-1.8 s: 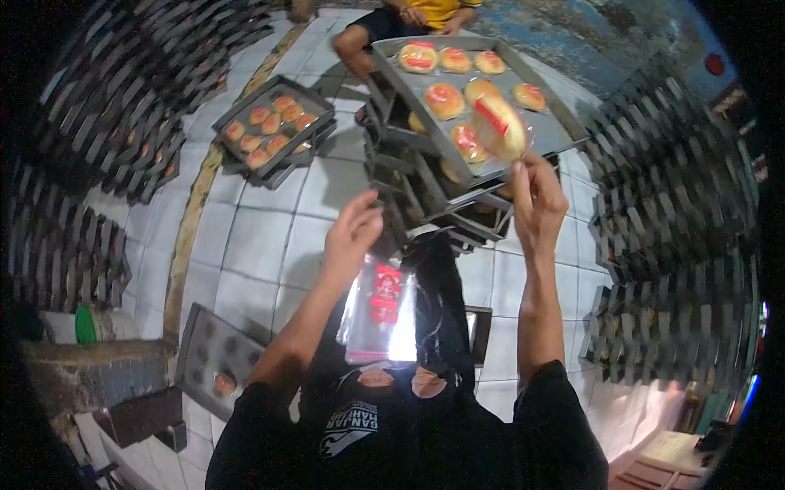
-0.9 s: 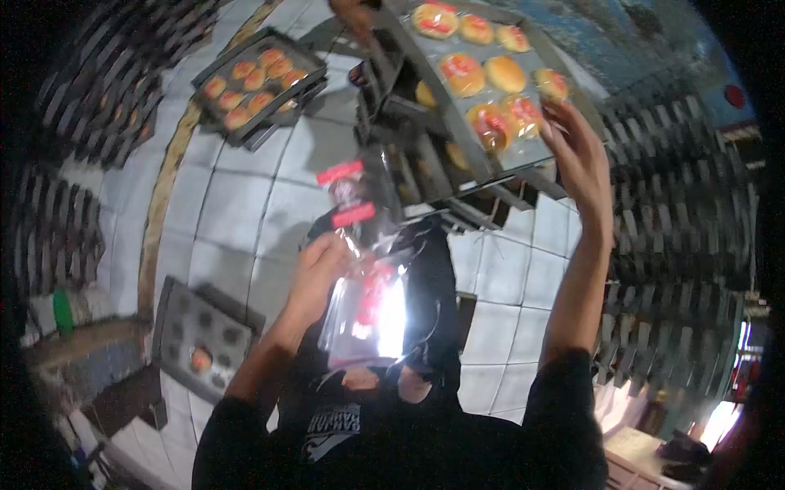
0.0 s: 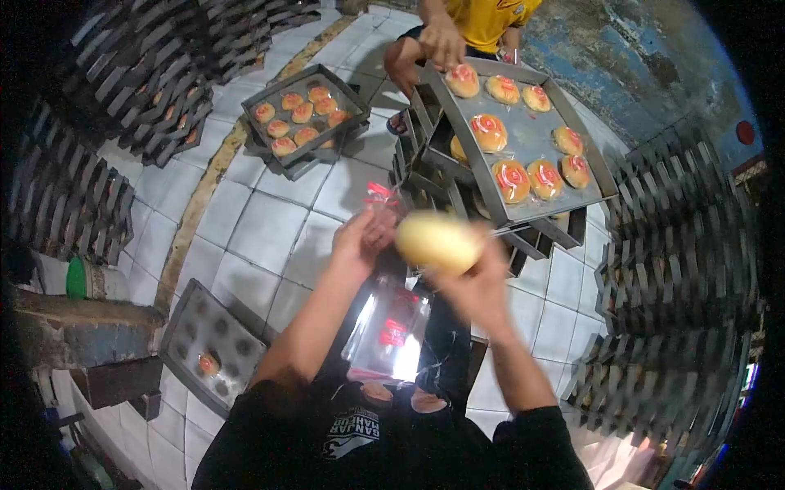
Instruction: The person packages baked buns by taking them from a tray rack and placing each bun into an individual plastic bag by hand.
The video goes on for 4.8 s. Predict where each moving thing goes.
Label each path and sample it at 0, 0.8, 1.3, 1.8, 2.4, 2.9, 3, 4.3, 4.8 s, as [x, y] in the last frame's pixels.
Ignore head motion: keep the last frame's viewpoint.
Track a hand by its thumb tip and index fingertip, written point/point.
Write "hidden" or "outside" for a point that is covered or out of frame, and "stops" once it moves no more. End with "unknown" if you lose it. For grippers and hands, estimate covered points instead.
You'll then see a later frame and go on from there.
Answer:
golden round bun: [438, 241] [374, 244] [363, 226] [386, 279] [381, 274] [306, 72] [331, 108] stops
clear plastic bag with red label: [384, 208] [382, 252] [366, 232] [383, 281] [377, 276] [292, 76] [331, 108] stops
golden round bun: hidden [553, 201] [553, 201] [553, 201] [553, 201] [553, 201] [553, 201] [551, 202] [474, 260]
clear plastic bag with red label: hidden hidden hidden hidden [379, 345] [384, 332] [374, 334] [399, 252] [396, 222]
left hand: [371, 211]/[379, 213] [368, 241]/[375, 222] [328, 218]/[367, 211] [363, 250]/[378, 249] [344, 272]/[351, 275] [384, 303]/[374, 286] [383, 316]/[378, 295] [392, 282]/[401, 280] [386, 223]/[393, 227]
right hand: [439, 260]/[455, 226] [390, 278]/[379, 244] [376, 390]/[374, 383] [412, 257]/[410, 254] [405, 293]/[395, 302] [341, 227]/[350, 187] [367, 307]/[372, 263] [548, 189]/[564, 182] [476, 280]/[488, 254]

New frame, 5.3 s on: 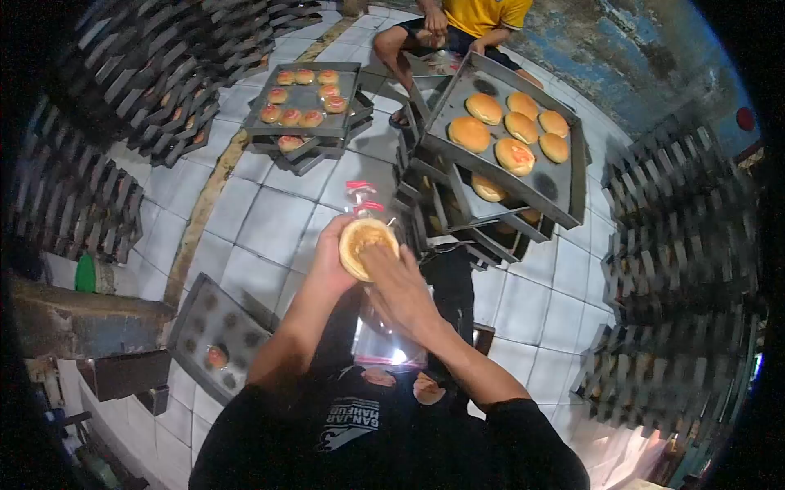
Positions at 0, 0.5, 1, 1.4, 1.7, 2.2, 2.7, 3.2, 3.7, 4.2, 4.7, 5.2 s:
golden round bun: [368, 249] [377, 205] [380, 258] [396, 261] [386, 251] [555, 167] [554, 178] stops
clear plastic bag with red label: [368, 218] [378, 207] [382, 259] [395, 255] [386, 251] [555, 167] [554, 178] stops
golden round bun: [469, 134] [469, 134] [469, 134] [469, 134] [469, 134] [469, 134] [469, 134] [463, 137] [451, 186] [381, 245] [382, 213] [355, 219]
clear plastic bag with red label: hidden hidden hidden hidden [394, 318] [394, 318] [438, 319] [395, 227] [366, 196] [382, 215] [390, 215] [358, 225]
left hand: [360, 217]/[384, 216] [357, 200]/[386, 195] [343, 228]/[375, 225] [367, 214]/[380, 222] [350, 241]/[355, 248] [415, 266]/[417, 236] [403, 312]/[405, 309] [373, 247]/[386, 253] [356, 202]/[365, 205] [373, 213]/[392, 215] [367, 204]/[387, 195] [324, 207]/[368, 202]
right hand: [379, 284]/[375, 249] [388, 249]/[381, 227] [393, 274]/[397, 256] [414, 224]/[421, 234] [418, 251]/[415, 268] [549, 226]/[561, 219] [470, 297]/[467, 288] [458, 119]/[480, 119] [447, 194]/[454, 171] [389, 279]/[382, 245] [397, 245]/[387, 216] [408, 289]/[422, 272]

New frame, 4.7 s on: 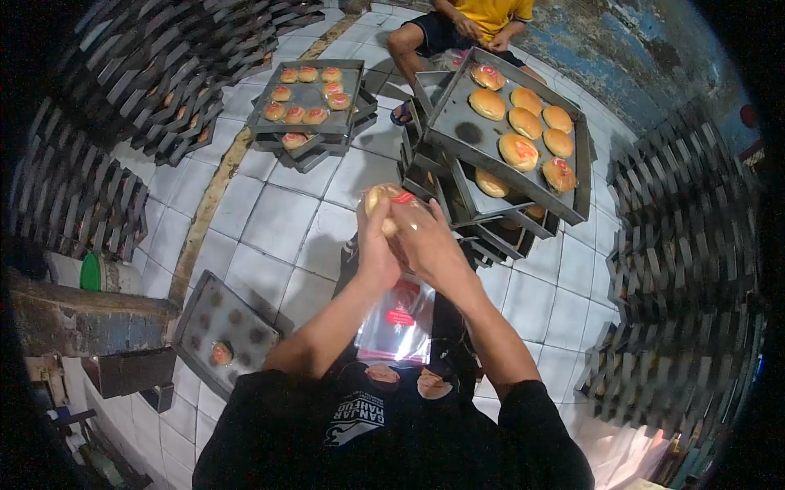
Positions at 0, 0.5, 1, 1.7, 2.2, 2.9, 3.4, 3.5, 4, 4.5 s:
golden round bun: [385, 208] [358, 215] [398, 258] [470, 191] [470, 122] stops
clear plastic bag with red label: [392, 211] [362, 221] [398, 254] [470, 191] [470, 122] stops
split bun with red filling: [518, 151] [518, 151] [518, 151] [518, 151] [518, 151] [518, 153] [509, 170] [498, 174] [403, 260] [376, 251]
clear plastic bag with red label: hidden hidden hidden [396, 307] [400, 297] [392, 224] [371, 195] [364, 197] [372, 210] [347, 229]
left hand: [369, 199]/[389, 190] [326, 203]/[370, 198] [370, 214]/[381, 220] [391, 219]/[392, 202] [394, 311]/[403, 295] [386, 252]/[394, 252] [360, 210]/[372, 210] [352, 207]/[363, 206] [372, 205]/[383, 208] [336, 213]/[363, 216]
right hand: [399, 240]/[389, 211] [409, 284]/[423, 267] [414, 228]/[419, 230] [479, 222]/[478, 218] [436, 313]/[430, 288] [508, 142]/[519, 141] [541, 165]/[514, 154] [529, 169]/[500, 159] [424, 267]/[421, 256] [392, 272]/[383, 262]

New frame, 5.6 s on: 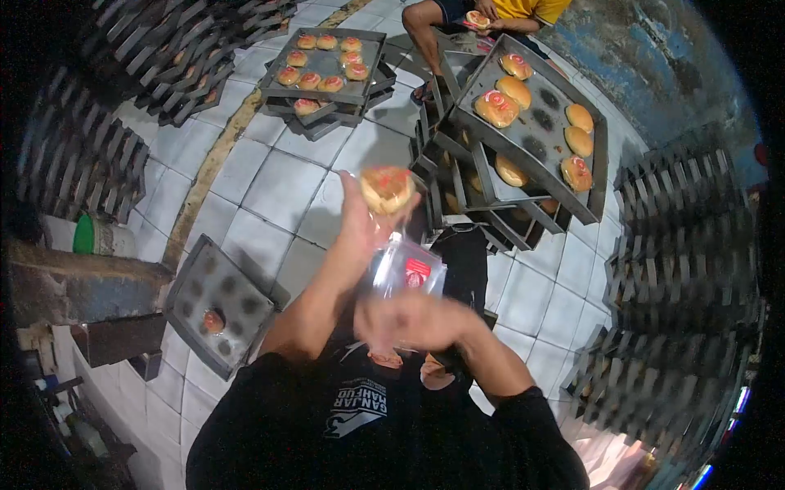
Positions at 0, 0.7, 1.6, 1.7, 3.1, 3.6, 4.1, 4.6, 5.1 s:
split bun with red filling: [386, 190] [386, 233] [414, 231] [430, 212] [217, 297] stops
clear plastic bag with red label: [384, 196] [388, 235] [414, 231] [430, 212] [217, 297] stops
golden round bun: [514, 92] [514, 92] [514, 92] [514, 92] [514, 92] [514, 92] [506, 83] [467, 165] [393, 209]
clear plastic bag with red label: hidden hidden [403, 292] [403, 292] [391, 301] [452, 258] [427, 198] [395, 147] [396, 172]
left hand: [334, 169]/[386, 165] [367, 190]/[394, 193] [376, 222]/[383, 227] [382, 206]/[389, 207] [394, 281]/[394, 258] [420, 267]/[424, 271] [406, 230]/[413, 234] [387, 158]/[396, 161] [386, 182]/[405, 184]
right hand: [379, 326]/[384, 323] [419, 237]/[423, 228] [438, 249]/[425, 254] [451, 238]/[443, 241] [441, 266]/[444, 246] [506, 226]/[506, 210] [506, 79]/[519, 74] [472, 181]/[486, 151] [400, 248]/[394, 215]

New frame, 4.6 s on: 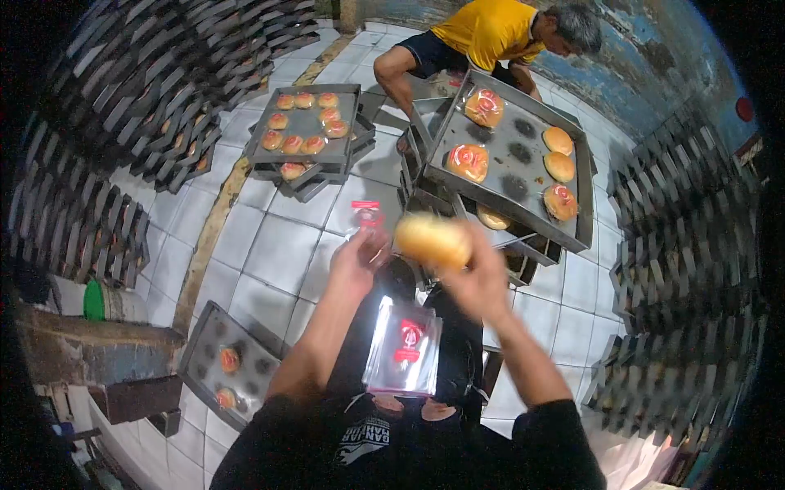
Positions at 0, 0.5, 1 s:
golden round bun: [433, 241] [375, 284] [387, 256]
clear plastic bag with red label: [369, 223] [368, 255] [385, 263]
left hand: [366, 230]/[376, 231] [365, 259]/[384, 256] [358, 241]/[392, 232]
right hand: [441, 255]/[450, 223] [386, 318]/[376, 289] [399, 299]/[389, 278]

